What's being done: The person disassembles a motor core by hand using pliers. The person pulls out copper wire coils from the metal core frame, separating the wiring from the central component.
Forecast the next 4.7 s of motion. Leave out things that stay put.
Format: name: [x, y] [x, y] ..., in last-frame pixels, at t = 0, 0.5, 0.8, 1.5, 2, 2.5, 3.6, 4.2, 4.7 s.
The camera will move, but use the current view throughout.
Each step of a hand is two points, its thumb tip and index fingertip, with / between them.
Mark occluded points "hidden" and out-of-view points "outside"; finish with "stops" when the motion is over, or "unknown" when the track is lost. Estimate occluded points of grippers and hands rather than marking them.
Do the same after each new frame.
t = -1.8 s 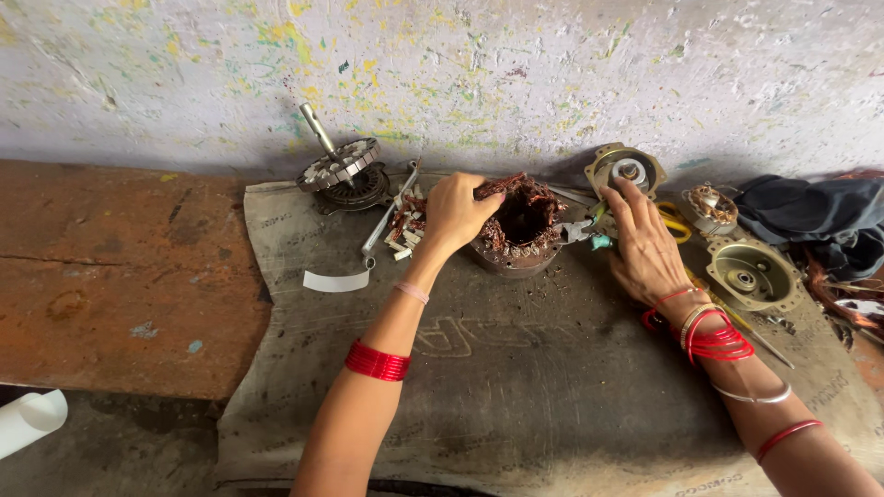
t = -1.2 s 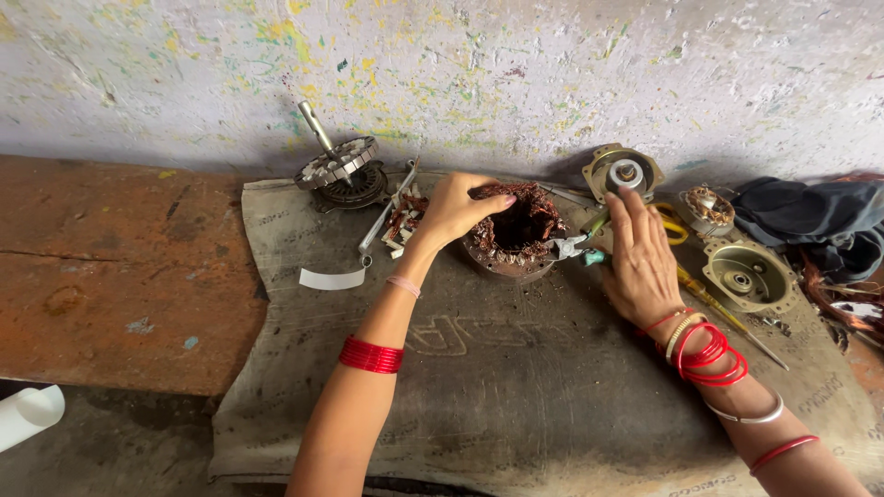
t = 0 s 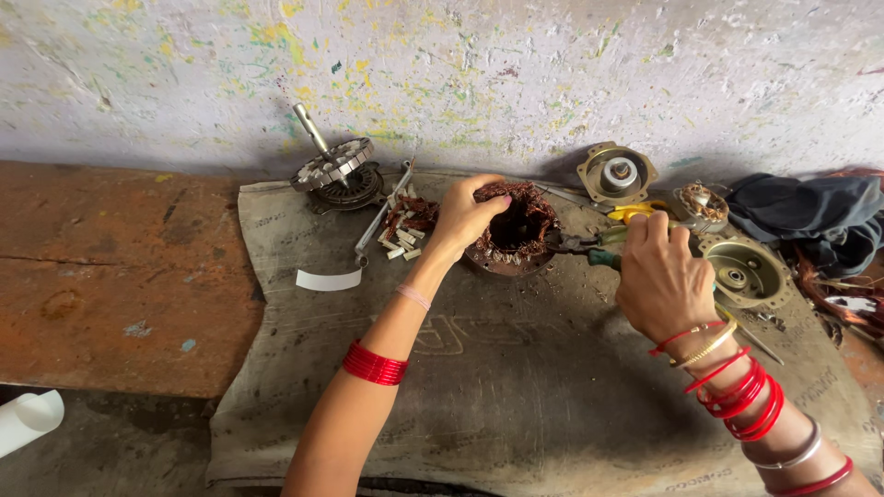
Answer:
green-handled cutting pliers: [599, 247] [598, 251] [604, 245] [603, 253] [588, 248] [575, 251] [588, 232] [586, 244] [599, 269]
left hand: [508, 202]/[501, 180] [511, 184]/[501, 176] [495, 169]/[482, 192] [511, 196]/[506, 183] [512, 195]/[506, 184] [513, 187]/[505, 184] [495, 170]/[496, 179] stops
right hand: [638, 266]/[646, 235] [634, 261]/[652, 248] [611, 261]/[643, 258] [607, 272]/[623, 229] [618, 260]/[619, 189] [598, 255]/[598, 213] [603, 264]/[597, 254] [609, 266]/[600, 220] [609, 293]/[617, 236]

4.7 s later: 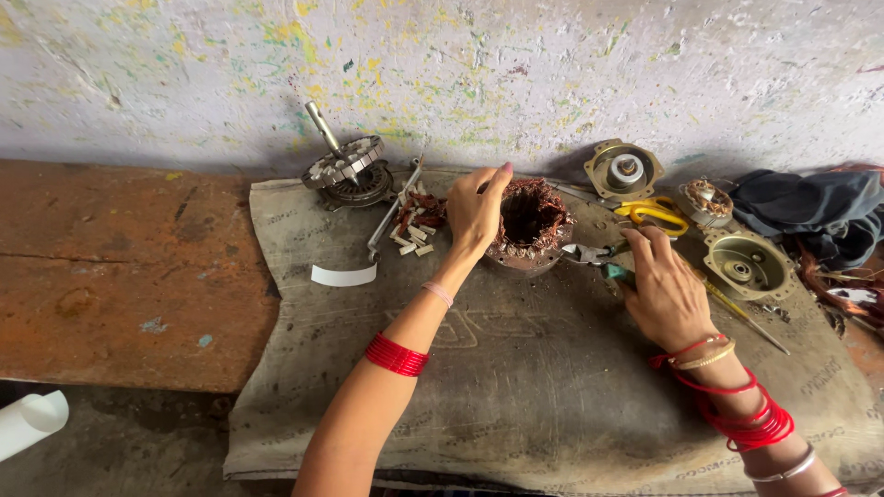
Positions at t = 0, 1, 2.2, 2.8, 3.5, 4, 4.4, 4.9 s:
green-handled cutting pliers: [610, 262] [603, 247] [598, 245] [600, 245] [597, 245] [609, 241] [607, 249] [635, 233]
left hand: [506, 169]/[505, 178] [503, 167]/[505, 180] [533, 177]/[514, 173] [536, 188]/[515, 181] [516, 174]/[510, 171] [510, 172]/[508, 172] [534, 177]/[525, 179] [577, 247]/[560, 228]
right hand: [621, 285]/[629, 229] [634, 256]/[636, 194] [621, 256]/[617, 227] [617, 262]/[605, 222] [608, 265]/[612, 199] [629, 250]/[607, 218] [624, 256]/[611, 221] [637, 242]/[636, 204]

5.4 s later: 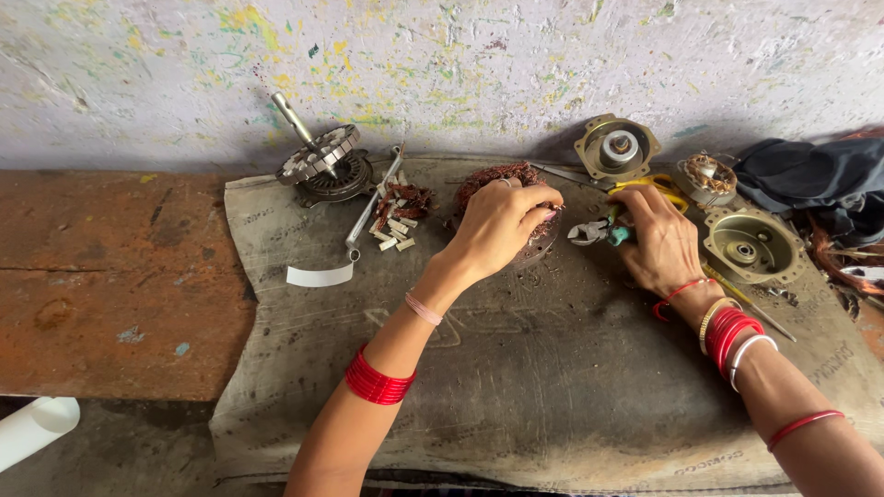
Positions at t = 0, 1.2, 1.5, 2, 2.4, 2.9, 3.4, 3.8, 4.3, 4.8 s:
green-handled cutting pliers: [615, 228] [589, 233] [587, 237] [657, 212] [603, 226] stops
left hand: [550, 210]/[554, 203] [531, 248]/[540, 216] [530, 252]/[541, 212] [541, 248]/[534, 227] [550, 218]/[541, 221] [538, 188]/[541, 190] [466, 163]/[459, 122] [521, 193]/[515, 179] [526, 202]/[531, 174] [524, 194]/[528, 188]
right hand: [623, 235]/[613, 200] [597, 252]/[606, 195] [598, 257]/[599, 203] [628, 207]/[649, 180] [613, 243]/[610, 193] [611, 242]/[610, 191] [617, 243]/[609, 188] [616, 244]/[607, 191] stops

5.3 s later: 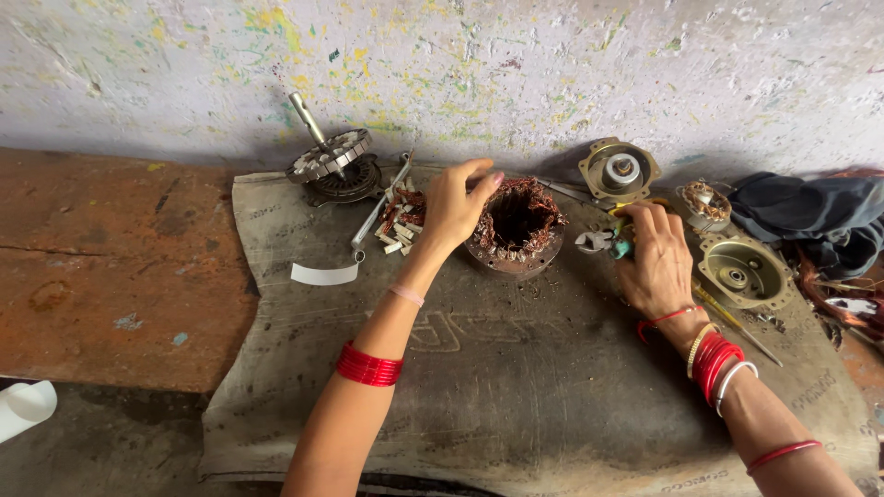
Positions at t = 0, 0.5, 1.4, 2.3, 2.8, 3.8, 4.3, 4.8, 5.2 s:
green-handled cutting pliers: [619, 242] [644, 226] [641, 225] stops
left hand: [502, 173]/[492, 162] [492, 169]/[491, 184] [495, 211]/[493, 181] [499, 159]/[488, 155] [555, 246]/[526, 244] [554, 224]/[541, 232] [507, 159]/[507, 170] [509, 180]/[507, 178] [558, 225]/[536, 222]
right hand: [627, 259]/[621, 210] [614, 227]/[603, 238] [608, 228]/[599, 242] stops

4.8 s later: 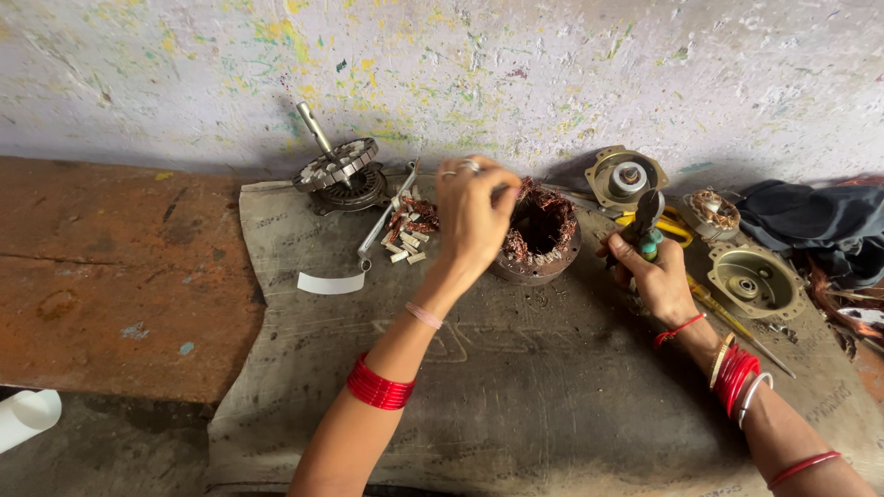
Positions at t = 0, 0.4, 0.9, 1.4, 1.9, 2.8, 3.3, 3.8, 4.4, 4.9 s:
left hand: [516, 189]/[514, 187] [566, 234]/[544, 231] [564, 228]/[540, 238] [548, 226]/[541, 229] [557, 222]/[539, 220] [539, 232]/[532, 235] [550, 218]/[538, 221] [532, 285]/[532, 225] [548, 257]/[538, 243] [549, 240]/[542, 246]

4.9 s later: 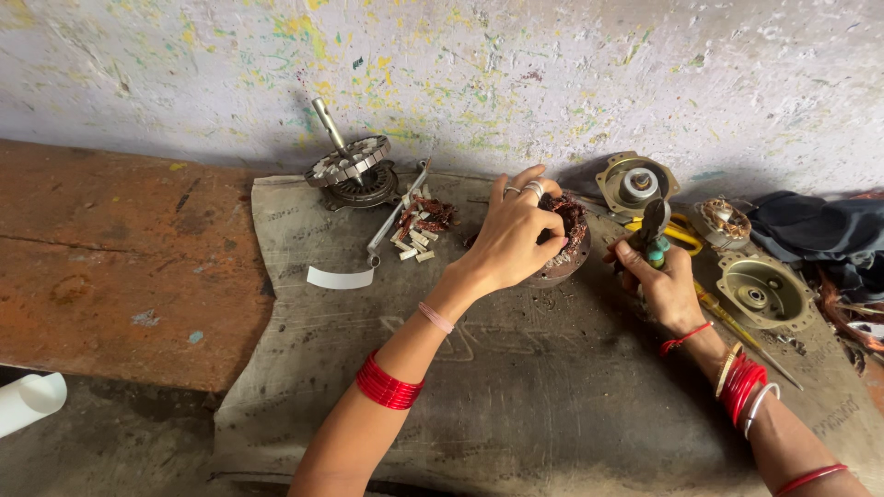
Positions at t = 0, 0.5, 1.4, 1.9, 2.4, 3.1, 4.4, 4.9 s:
motor stator core with copper windings: [543, 236] [544, 236] [544, 236] [544, 238] [541, 234] [538, 231] [523, 222] [522, 224]
left hand: [558, 242]/[551, 247] [563, 254]/[554, 259] [580, 240]/[558, 241] [545, 250]/[542, 256] [581, 269]/[558, 241] [583, 284]/[551, 235] [589, 270]/[542, 225] [562, 262]/[542, 241]

